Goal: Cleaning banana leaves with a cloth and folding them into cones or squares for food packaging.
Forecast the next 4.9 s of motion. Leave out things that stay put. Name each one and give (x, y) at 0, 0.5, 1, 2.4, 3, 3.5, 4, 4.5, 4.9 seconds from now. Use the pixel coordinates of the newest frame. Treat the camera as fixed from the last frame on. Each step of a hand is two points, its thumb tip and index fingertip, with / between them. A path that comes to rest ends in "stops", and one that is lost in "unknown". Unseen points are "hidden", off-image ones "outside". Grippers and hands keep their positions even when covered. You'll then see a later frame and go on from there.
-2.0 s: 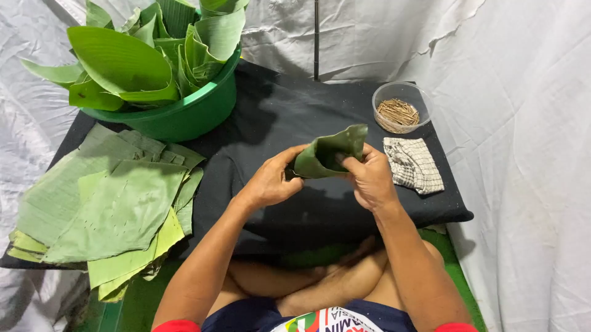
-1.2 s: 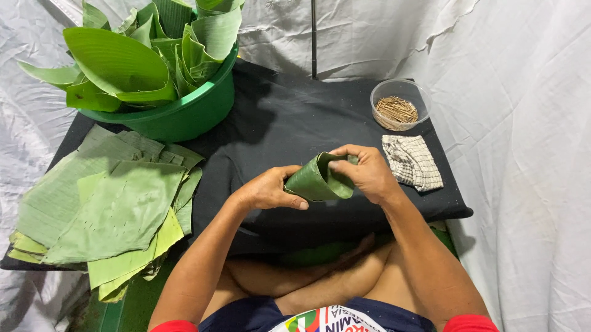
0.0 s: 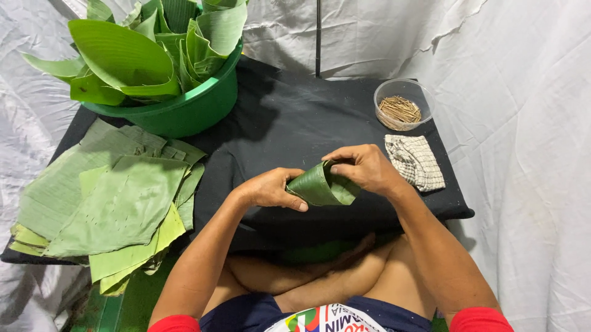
rolled banana leaf cone: (319, 185) (316, 186) (311, 175) (319, 163) (315, 168) (317, 174) (320, 177) (323, 182) (333, 160)
left hand: (305, 212)/(311, 188) (305, 190)/(314, 188) (300, 179)/(307, 176) (305, 189)/(303, 155) (302, 191)/(299, 165) (303, 199)/(296, 152) (297, 194)/(303, 167) (299, 200)/(304, 172) (303, 192)/(302, 155)
right hand: (333, 173)/(325, 162) (334, 167)/(317, 164) (330, 149)/(325, 149) (330, 164)/(334, 157) (340, 160)/(342, 151) (337, 164)/(338, 153) (339, 171)/(332, 148) (337, 168)/(325, 163) (347, 155)/(345, 153)

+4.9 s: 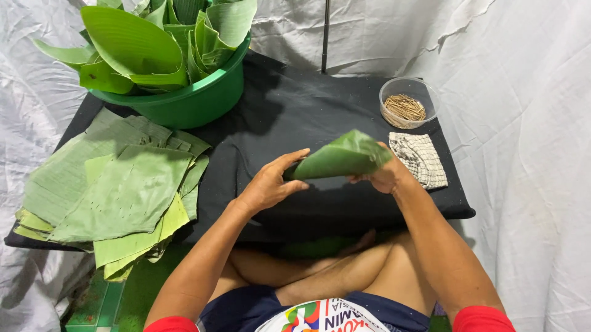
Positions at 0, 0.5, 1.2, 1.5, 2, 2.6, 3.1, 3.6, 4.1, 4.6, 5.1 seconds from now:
rolled banana leaf cone: (337, 159) (328, 135) (311, 134) (310, 130) (298, 132) (279, 134) (258, 121) (145, 11) outside outside (128, 54)
left hand: (307, 190)/(307, 153) (309, 167)/(315, 158) (307, 156)/(299, 140) (311, 157)/(303, 142) (292, 155)/(284, 139) (285, 161)/(274, 144) (258, 154)/(245, 126) (163, 75)/(123, 25) (74, 11)/outside (115, 38)/outside (47, 73)/(26, 58)
right hand: (351, 154)/(349, 152) (325, 156)/(327, 142) (319, 161)/(327, 139) (317, 163)/(327, 141) (310, 160)/(318, 143) (292, 164)/(298, 146) (258, 154)/(266, 130) (167, 70)/(170, 19) (103, 25)/outside (131, 40)/outside (204, 74)/(209, 64)

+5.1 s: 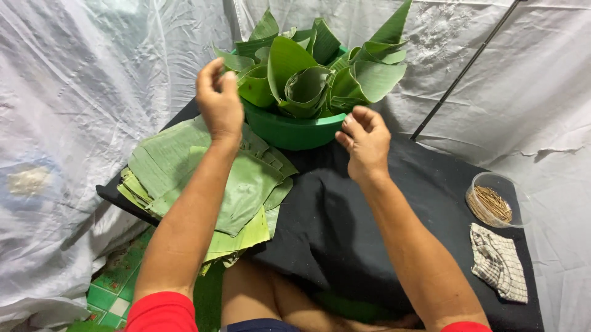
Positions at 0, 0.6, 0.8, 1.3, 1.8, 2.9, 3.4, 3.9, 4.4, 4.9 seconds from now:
left hand: (230, 77)/(222, 61) (237, 95)/(223, 93) (247, 102)/(238, 99) (238, 100)/(233, 104) (261, 114)/(254, 116) (266, 126)/(258, 135) (274, 125)/(267, 137) (239, 97)/(233, 104) (267, 115)/(258, 123) (269, 113)/(260, 121)
right hand: (350, 119)/(354, 110) (332, 112)/(340, 120) (338, 116)/(350, 117) (358, 113)/(366, 110) (341, 122)/(352, 110) (356, 120)/(367, 108) (356, 116)/(364, 105) (342, 128)/(352, 117) (366, 109)/(372, 100) (352, 114)/(358, 103)

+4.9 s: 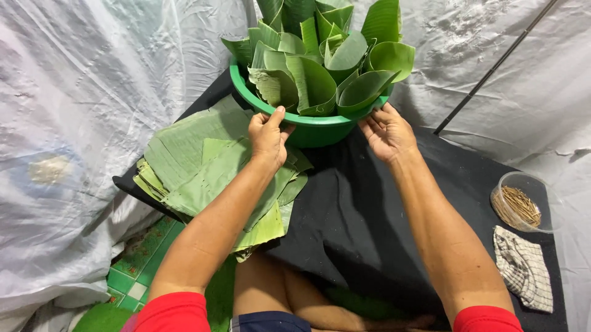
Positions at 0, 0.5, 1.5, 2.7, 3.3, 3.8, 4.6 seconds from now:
green plastic basin of leaf cones: (312, 88) (312, 101) stops
square banana leaf piece: (217, 180) (217, 180) (216, 208) (437, 243) (516, 277) (511, 269) (488, 255)
white checkered cloth: (524, 267) (524, 267) (524, 267) (524, 267) (522, 266) (513, 248) (454, 238)
left hand: (281, 105)/(271, 112) (264, 99)/(266, 105) (210, 175)/(193, 153) (349, 204)/(348, 191) (399, 204)/(413, 187) (396, 252)/(384, 212) (391, 248)/(378, 208)
right hand: (369, 107)/(377, 94) (361, 119)/(366, 113) (278, 183)/(288, 178) (425, 223)/(430, 219) (498, 275)/(522, 256) (517, 262)/(522, 252) (436, 241)/(438, 227)

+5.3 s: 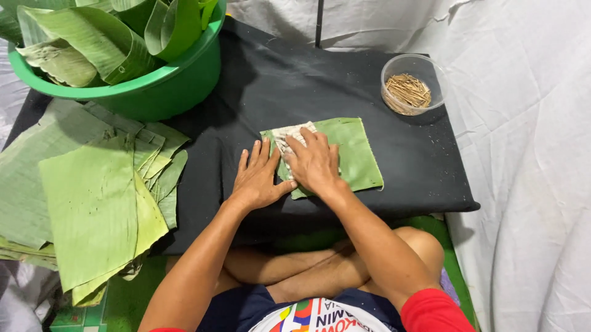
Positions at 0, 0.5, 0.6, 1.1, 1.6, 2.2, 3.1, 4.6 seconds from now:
square banana leaf piece: (332, 157) (318, 161) (317, 162) (318, 162) (318, 160) (317, 160) (316, 160) (322, 157)
white checkered cloth: (297, 146) (343, 126) (341, 127) (325, 125) (311, 141) (348, 140) (358, 166) (417, 178)
left hand: (296, 183)/(276, 151) (297, 185)/(277, 149) (297, 184)/(277, 149) (296, 183)/(276, 148) (297, 185)/(276, 150) (297, 185)/(277, 149) (300, 189)/(278, 149) (274, 133)/(282, 125)
right hand: (286, 155)/(288, 138) (335, 129)/(336, 118) (335, 126)/(337, 116) (320, 126)/(321, 116) (312, 141)/(311, 130) (342, 140)/(342, 129) (351, 166)/(353, 154) (345, 134)/(335, 116)

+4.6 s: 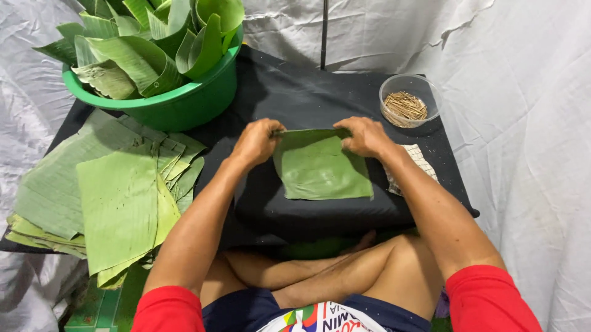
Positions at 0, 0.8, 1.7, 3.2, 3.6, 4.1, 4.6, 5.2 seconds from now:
square banana leaf piece: (323, 164) (293, 116) (316, 162) (316, 162) (324, 157) (313, 163) (317, 164) (322, 161)
white checkered cloth: (413, 168) (413, 168) (392, 167) (356, 162) (301, 154) (347, 141) (311, 135) (299, 147)
left hand: (278, 142)/(285, 135) (251, 99)/(259, 93) (275, 174)/(278, 162) (284, 181)/(276, 149) stops
right hand: (344, 144)/(335, 128) (346, 114)/(337, 109) (386, 170)/(397, 147) (350, 161)/(351, 151) (295, 163)/(297, 147) (345, 139)/(343, 128) (310, 139)/(306, 129) (295, 148)/(291, 137)

